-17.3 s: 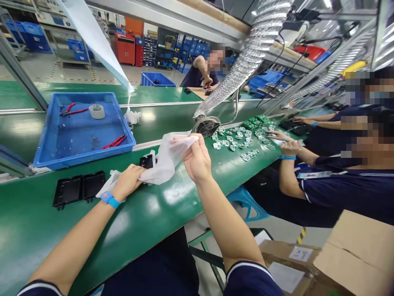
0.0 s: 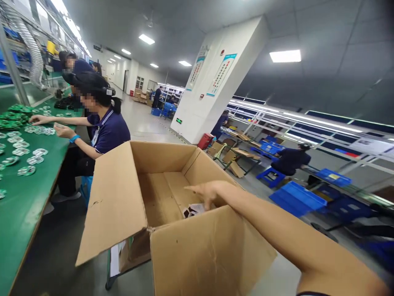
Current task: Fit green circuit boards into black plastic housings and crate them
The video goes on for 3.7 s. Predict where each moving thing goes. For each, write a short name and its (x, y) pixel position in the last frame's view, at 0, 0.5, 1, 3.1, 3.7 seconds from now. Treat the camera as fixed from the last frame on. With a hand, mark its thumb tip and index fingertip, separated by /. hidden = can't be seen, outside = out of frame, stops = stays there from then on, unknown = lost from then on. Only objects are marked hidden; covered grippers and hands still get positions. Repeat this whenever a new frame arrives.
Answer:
white foam bag: (195, 210) (203, 208) (120, 218) hidden hidden

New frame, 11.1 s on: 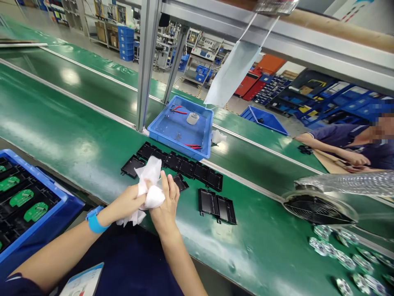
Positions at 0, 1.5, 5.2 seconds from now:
bunch of empty white bags: (147, 189) (133, 245) outside
left hand: (151, 198)/(149, 193) (141, 196)/(148, 199) outside

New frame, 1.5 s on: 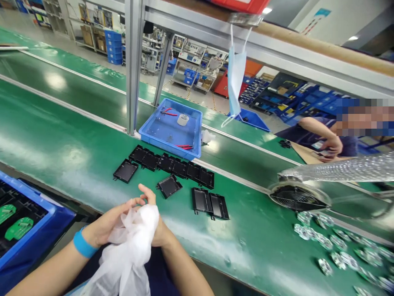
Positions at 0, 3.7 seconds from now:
bunch of empty white bags: (129, 251) outside

